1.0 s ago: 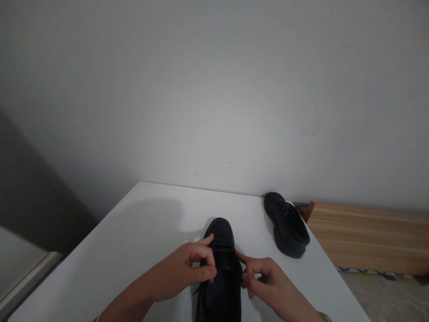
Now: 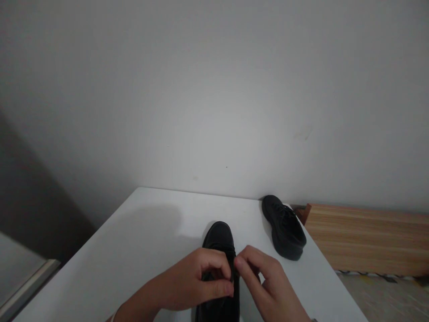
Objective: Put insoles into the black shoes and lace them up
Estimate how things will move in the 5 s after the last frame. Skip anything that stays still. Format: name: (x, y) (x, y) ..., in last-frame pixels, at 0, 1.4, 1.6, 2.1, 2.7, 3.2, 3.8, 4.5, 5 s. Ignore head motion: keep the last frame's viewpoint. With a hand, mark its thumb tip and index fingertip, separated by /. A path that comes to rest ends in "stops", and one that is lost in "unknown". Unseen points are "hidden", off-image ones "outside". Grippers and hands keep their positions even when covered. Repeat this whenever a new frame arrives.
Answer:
black shoelace: (230, 260) (221, 254) (220, 254) (221, 256) (222, 256) (225, 258) (226, 263) stops
left hand: (237, 289)/(227, 294) (192, 235)/(194, 237) (202, 254)/(205, 259) (202, 263)/(205, 269) (204, 266)/(213, 267) (211, 273)/(219, 277) (211, 242)/(212, 254) (207, 289)/(209, 263) (221, 276)/(225, 281)
right hand: (233, 258)/(233, 279) (261, 252)/(252, 253) (248, 263)/(242, 264) (245, 270)/(239, 273) (244, 270)/(233, 262) (239, 277)/(228, 270) (257, 247)/(252, 257) (240, 284)/(245, 293) (233, 279)/(229, 280)

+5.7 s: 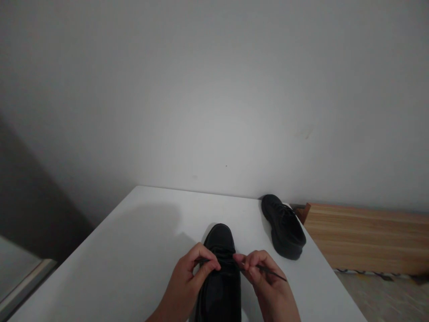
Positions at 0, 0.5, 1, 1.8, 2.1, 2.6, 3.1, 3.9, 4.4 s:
left hand: (215, 260)/(217, 269) (216, 261)/(211, 270) (231, 273)/(229, 262) (231, 278)/(241, 286) (233, 278)/(238, 276) (217, 271)/(220, 277) (231, 270)/(232, 267) (227, 276)/(234, 284) (234, 276)/(237, 279)
right hand: (250, 266)/(250, 270) (256, 271)/(255, 274) (240, 276)/(234, 279) (238, 260)/(226, 256) (233, 266)/(225, 260) (246, 268)/(234, 262) (241, 278)/(235, 269) (236, 268)/(225, 267) (235, 267)/(229, 272)

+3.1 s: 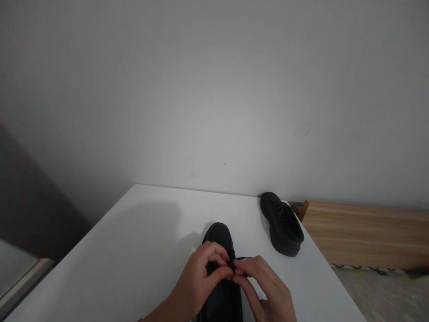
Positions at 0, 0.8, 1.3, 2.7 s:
black leather shoe: (221, 275) (221, 275) (221, 275) (243, 252)
black shoelace: (231, 264) (228, 263) (228, 258) (241, 229)
left hand: (229, 268)/(229, 265) (225, 274)/(231, 282) (231, 275)/(234, 277) (180, 289)/(181, 253)
right hand: (238, 276)/(232, 268) (234, 266)/(222, 266) (232, 265)/(226, 270) (256, 278)/(256, 274)

